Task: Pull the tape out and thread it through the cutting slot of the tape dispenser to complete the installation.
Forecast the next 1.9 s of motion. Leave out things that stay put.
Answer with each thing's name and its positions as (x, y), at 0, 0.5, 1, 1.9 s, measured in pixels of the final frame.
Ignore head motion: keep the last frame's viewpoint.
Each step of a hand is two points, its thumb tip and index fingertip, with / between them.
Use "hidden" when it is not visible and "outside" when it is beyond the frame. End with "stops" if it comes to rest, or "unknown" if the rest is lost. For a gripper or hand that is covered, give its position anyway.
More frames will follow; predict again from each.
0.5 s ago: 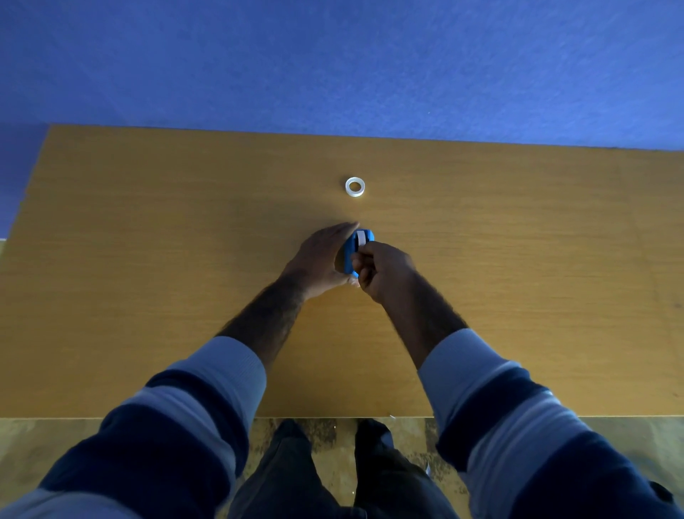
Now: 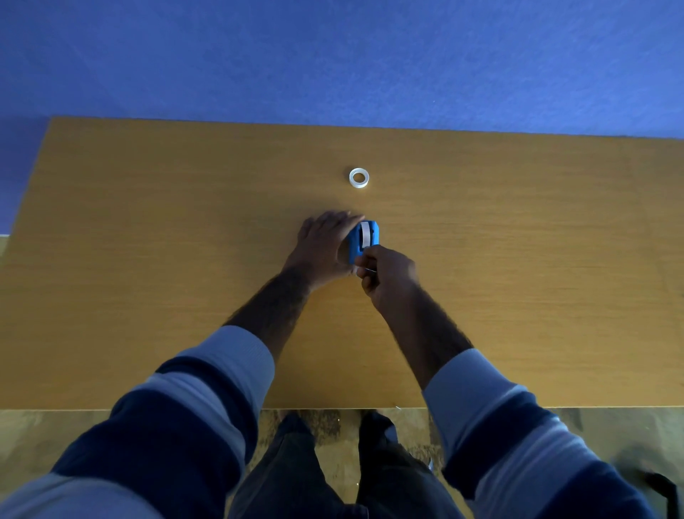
right hand: (365, 255)/(361, 258) (364, 264)/(361, 266) (364, 267)/(361, 269) (366, 267)/(362, 272)

